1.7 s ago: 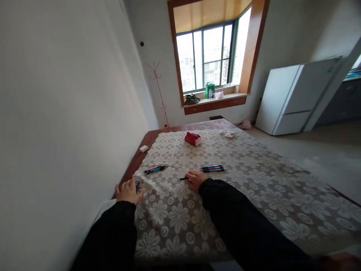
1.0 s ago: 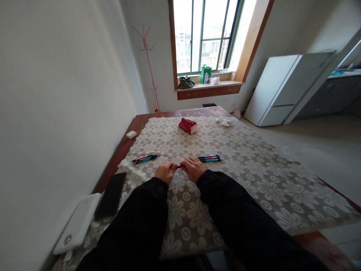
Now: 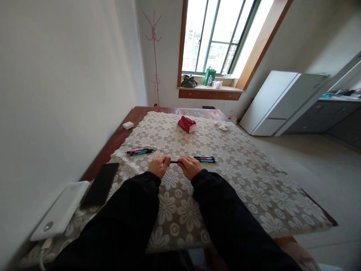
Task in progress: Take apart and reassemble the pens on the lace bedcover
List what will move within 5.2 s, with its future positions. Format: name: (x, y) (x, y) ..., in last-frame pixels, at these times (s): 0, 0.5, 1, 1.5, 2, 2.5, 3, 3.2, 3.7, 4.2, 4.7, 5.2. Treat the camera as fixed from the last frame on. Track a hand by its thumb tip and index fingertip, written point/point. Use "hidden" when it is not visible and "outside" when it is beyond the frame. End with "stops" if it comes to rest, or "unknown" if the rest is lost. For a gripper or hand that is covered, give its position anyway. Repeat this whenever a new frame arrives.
red pen with black grip: (177, 162) (178, 163) (206, 161) (202, 163) (202, 163) (206, 164) stops
blue pen barrel: (142, 153) (142, 153) (142, 153) (145, 153) (149, 152) (154, 152) (174, 160) (176, 162) (176, 165) (175, 168) stops
black pen grip section: hidden hidden hidden hidden hidden (160, 149) (169, 159) (173, 162) (172, 165) (171, 167) (169, 166) (167, 167)
left hand: (170, 159)/(169, 165) (172, 161)/(171, 161) (167, 160)/(166, 158) (149, 156)/(150, 151) (148, 156)/(149, 153) (159, 152)/(163, 148) (171, 161)/(168, 159) (170, 164)/(170, 163) (172, 164)/(170, 168) (171, 167)/(166, 172) (134, 163)/(132, 162) (117, 170)/(112, 163)
right hand: (178, 163)/(178, 164) (179, 163)/(178, 162) (210, 163)/(207, 162) (205, 164)/(204, 162) (204, 163)/(203, 163) (201, 161)/(200, 161) (178, 162)/(176, 161) (178, 164)/(176, 163) (177, 167)/(179, 168) (175, 169)/(178, 169) stops

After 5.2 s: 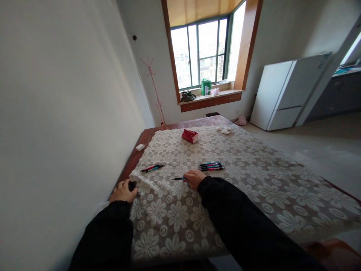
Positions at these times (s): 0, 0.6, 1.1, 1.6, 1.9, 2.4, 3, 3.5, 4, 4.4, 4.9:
left hand: (135, 187)/(131, 181) (169, 179)/(169, 174) (180, 177)/(180, 176) (181, 178)/(180, 174) (180, 176)/(180, 179) (138, 192)/(134, 190) (136, 193)/(131, 184) (167, 193)/(167, 184) (178, 178)/(179, 177) (139, 191)/(135, 179) (133, 193)/(126, 179)

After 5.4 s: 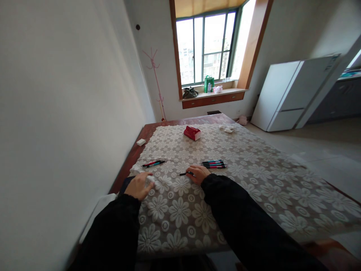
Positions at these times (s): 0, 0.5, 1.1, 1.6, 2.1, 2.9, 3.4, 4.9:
blue pen barrel: (188, 173) (188, 173) (190, 171) (195, 168) (195, 169) (195, 171) (195, 170) (186, 173)
black pen grip section: (183, 175) (183, 173) (180, 172) (176, 170) stops
left hand: (152, 183)/(153, 176) (183, 173)/(184, 172) (179, 170)/(180, 174) (175, 171)/(178, 169) (179, 174)/(179, 172) (179, 175)/(179, 172) (177, 173)/(178, 172) (175, 172)/(179, 170)
right hand: (187, 175)/(186, 174) (187, 174)/(187, 173) (188, 172)/(188, 171) (193, 166)/(193, 167) (192, 169)/(192, 169) (191, 171)/(191, 171) (192, 170)/(190, 169) (189, 173)/(184, 173)

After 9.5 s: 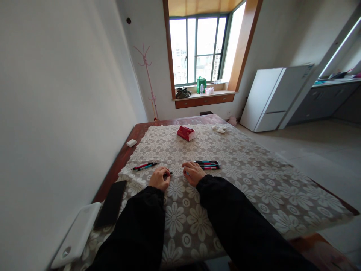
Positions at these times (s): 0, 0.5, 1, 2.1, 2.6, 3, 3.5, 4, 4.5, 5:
left hand: (168, 177)/(170, 177) (171, 177)/(172, 177) (169, 177)/(171, 176) (173, 175)/(175, 174) (168, 172)/(169, 172) (168, 173)/(170, 173) (168, 173)/(170, 173) (174, 175)/(175, 176) (176, 177)/(177, 177) (168, 173)/(169, 173)
right hand: (185, 174)/(184, 174) (184, 174)/(183, 174) (185, 174)/(183, 174) (182, 171)/(182, 172) (190, 173)/(186, 173) (189, 167)/(186, 167) (189, 168)/(186, 167) (183, 175)/(180, 174) (183, 176)/(180, 174) (181, 178)/(183, 173)

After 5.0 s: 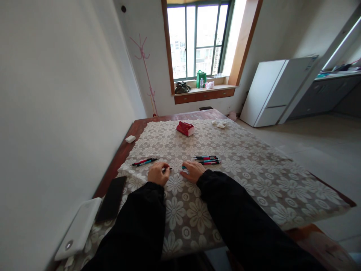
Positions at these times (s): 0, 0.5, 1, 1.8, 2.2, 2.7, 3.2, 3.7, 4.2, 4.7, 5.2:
blue pen barrel: (184, 168) (183, 173) (188, 166) (189, 163) (189, 162) (190, 162) (189, 162) (190, 162) (194, 159) (190, 160) (189, 161)
right hand: (181, 173)/(183, 168) (178, 176)/(179, 171) (187, 166)/(183, 164) (185, 163)/(183, 163) (184, 164)/(183, 164) (185, 163)/(183, 163) (184, 163)/(182, 162) (183, 164)/(183, 161) (189, 158)/(188, 156) (190, 162)/(188, 161) (189, 163)/(186, 162)

